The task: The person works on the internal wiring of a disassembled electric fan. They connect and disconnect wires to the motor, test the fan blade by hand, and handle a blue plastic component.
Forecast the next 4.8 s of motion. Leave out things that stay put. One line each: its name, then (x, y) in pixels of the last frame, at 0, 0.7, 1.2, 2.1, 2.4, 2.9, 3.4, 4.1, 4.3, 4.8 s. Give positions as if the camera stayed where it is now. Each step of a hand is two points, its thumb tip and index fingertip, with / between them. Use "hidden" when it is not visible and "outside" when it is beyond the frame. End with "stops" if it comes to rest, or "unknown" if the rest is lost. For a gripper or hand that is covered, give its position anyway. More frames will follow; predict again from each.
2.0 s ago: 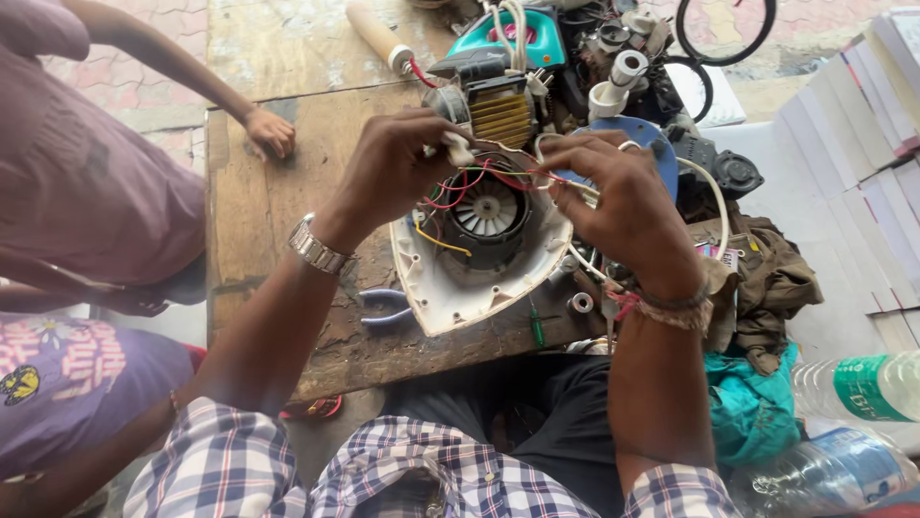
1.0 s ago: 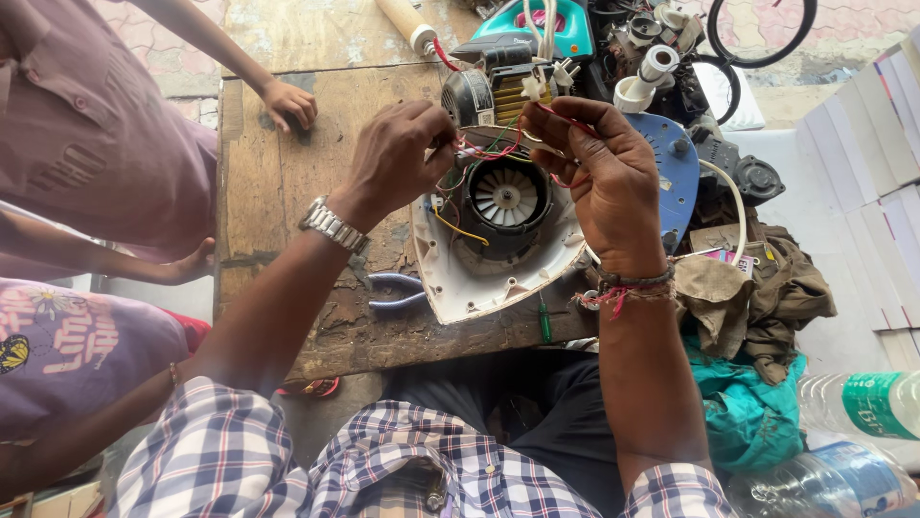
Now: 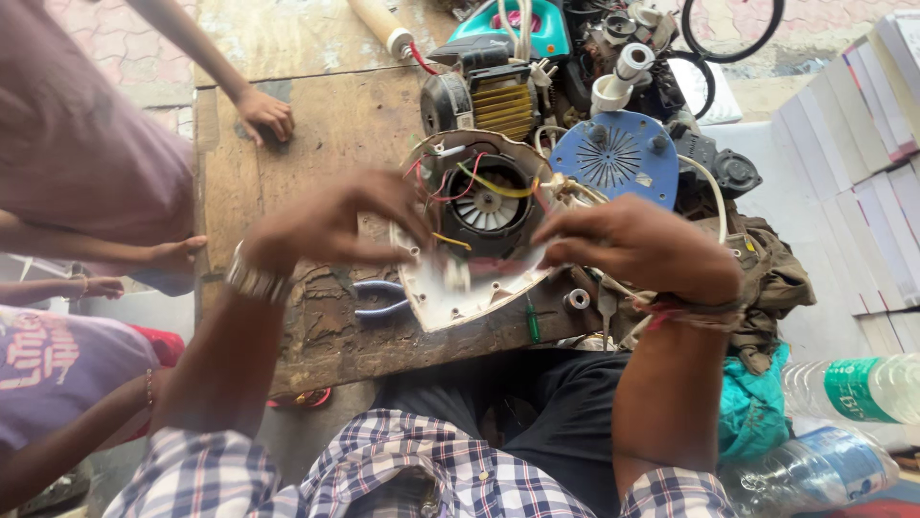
left hand: (416, 251)/(424, 243) (455, 204)/(445, 180) (463, 175)/(450, 175) (464, 193)/(474, 184) (449, 241)/(463, 218) (490, 144)/(482, 135) (500, 133)/(494, 134) (481, 201)/(480, 152) (491, 147)/(488, 130) (457, 155)/(462, 157)
right hand: (543, 252)/(526, 231) (497, 181)/(509, 158) (527, 153)/(537, 146) (550, 209)/(548, 199) (553, 221)/(550, 208) (542, 180)/(543, 164) (549, 172)/(551, 164) (542, 206)/(539, 193) stops

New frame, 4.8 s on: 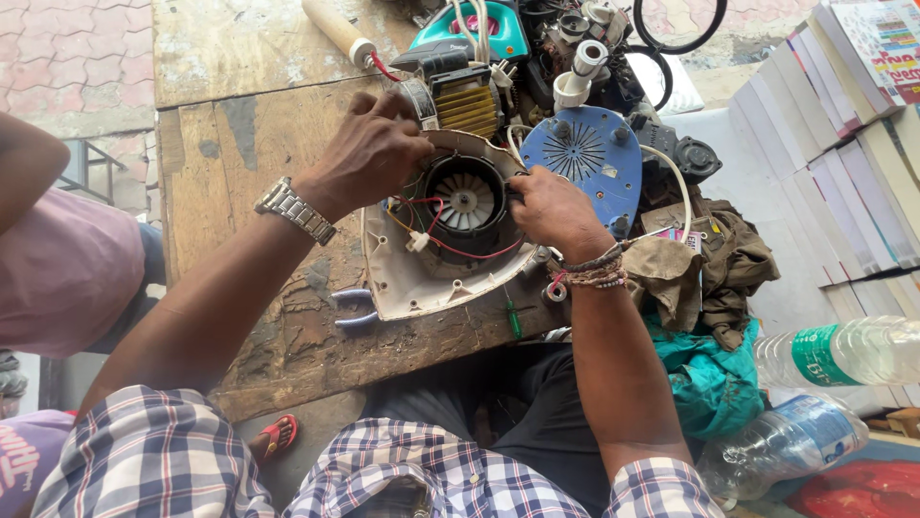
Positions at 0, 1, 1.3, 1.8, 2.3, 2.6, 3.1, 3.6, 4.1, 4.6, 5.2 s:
white motor housing: (451, 224) (459, 220) (459, 221) (451, 222) (449, 228) (449, 226) (456, 220) (448, 222) (438, 223) (439, 225) (418, 231)
small white switch with red wires: (417, 242) (409, 281) (406, 295) (419, 303) (406, 292) stops
left hand: (425, 159)/(431, 160) (423, 183)/(422, 174) (416, 188)/(443, 157) (417, 163)/(424, 157) (413, 180)/(442, 167) (415, 180)/(441, 170) (428, 181)/(445, 168) (425, 174)/(444, 168) (414, 177)/(443, 168) (416, 175)/(435, 169) (404, 180)/(434, 171)
right hand: (515, 204)/(512, 185) (423, 275)/(408, 263) (422, 290)/(410, 277) (432, 311)/(424, 288) (538, 235)/(534, 210) (551, 201)/(550, 209) (547, 183)/(533, 171) (542, 179)/(544, 184) (534, 188)/(532, 189) (523, 197)/(536, 206) (505, 198)/(511, 222)

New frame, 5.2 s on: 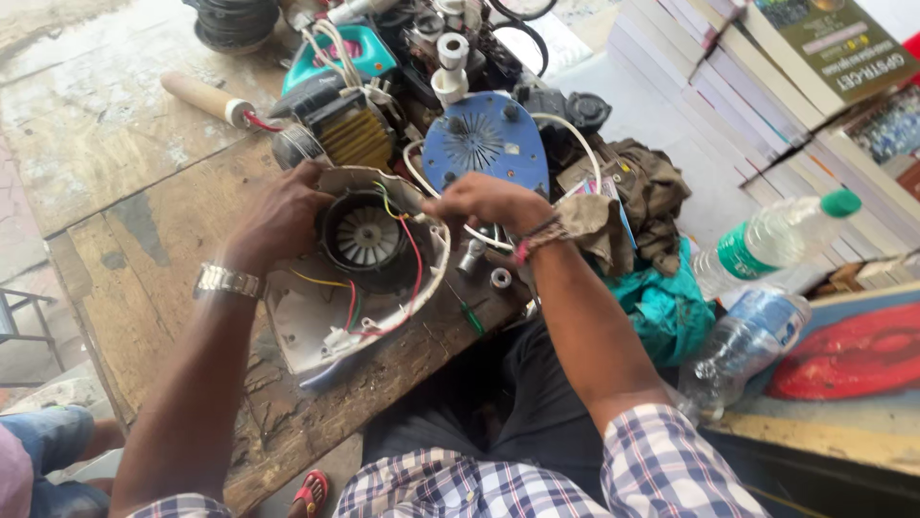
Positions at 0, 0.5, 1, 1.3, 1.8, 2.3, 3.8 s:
white motor housing: (356, 266) (351, 266) (373, 258) (373, 257) (366, 262) (357, 259) (357, 259)
blue plastic base cover: (484, 150) (484, 150) (487, 152) (486, 152) (496, 136) (494, 81) (325, 196)
small white switch with red wires: (336, 340) (336, 340) (336, 340) (336, 340) (336, 340) (336, 340) (334, 271)
left hand: (322, 223)/(348, 205) (318, 223)/(346, 201) (345, 192)/(357, 176) (334, 164)/(348, 163) (330, 164)/(345, 166) (326, 198)/(252, 117) (264, 290)/(263, 256)
right hand: (423, 208)/(440, 227) (476, 150)/(469, 137) (517, 142)/(543, 124) (510, 142)/(538, 127) (541, 99)/(539, 101) (539, 102)/(543, 110) (351, 269)/(335, 266)

